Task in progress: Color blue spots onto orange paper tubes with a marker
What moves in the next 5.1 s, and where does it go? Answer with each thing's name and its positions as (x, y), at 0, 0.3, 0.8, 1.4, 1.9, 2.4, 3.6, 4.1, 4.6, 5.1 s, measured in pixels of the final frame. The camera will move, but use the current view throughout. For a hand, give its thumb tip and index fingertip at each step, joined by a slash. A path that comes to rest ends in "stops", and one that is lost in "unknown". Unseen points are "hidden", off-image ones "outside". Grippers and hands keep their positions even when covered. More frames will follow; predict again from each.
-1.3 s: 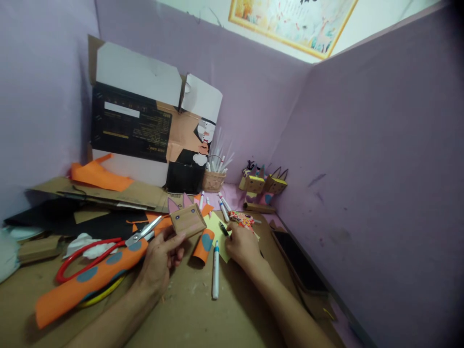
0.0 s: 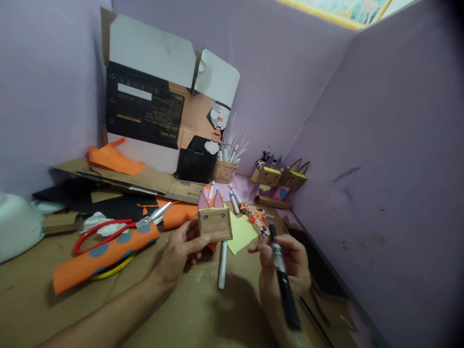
black and silver pen: (283, 282) (293, 277) (286, 283) (274, 284) (271, 281) (280, 279) (285, 276) (273, 273) (288, 276) (274, 276)
right hand: (261, 246)/(273, 242) (259, 253)/(251, 254) (241, 248)/(239, 257) (234, 248)/(232, 260) (234, 247)/(231, 259) (239, 247)/(236, 261) (243, 245)/(241, 258) (236, 245)/(233, 257) (247, 243)/(244, 256) (237, 246)/(233, 255)

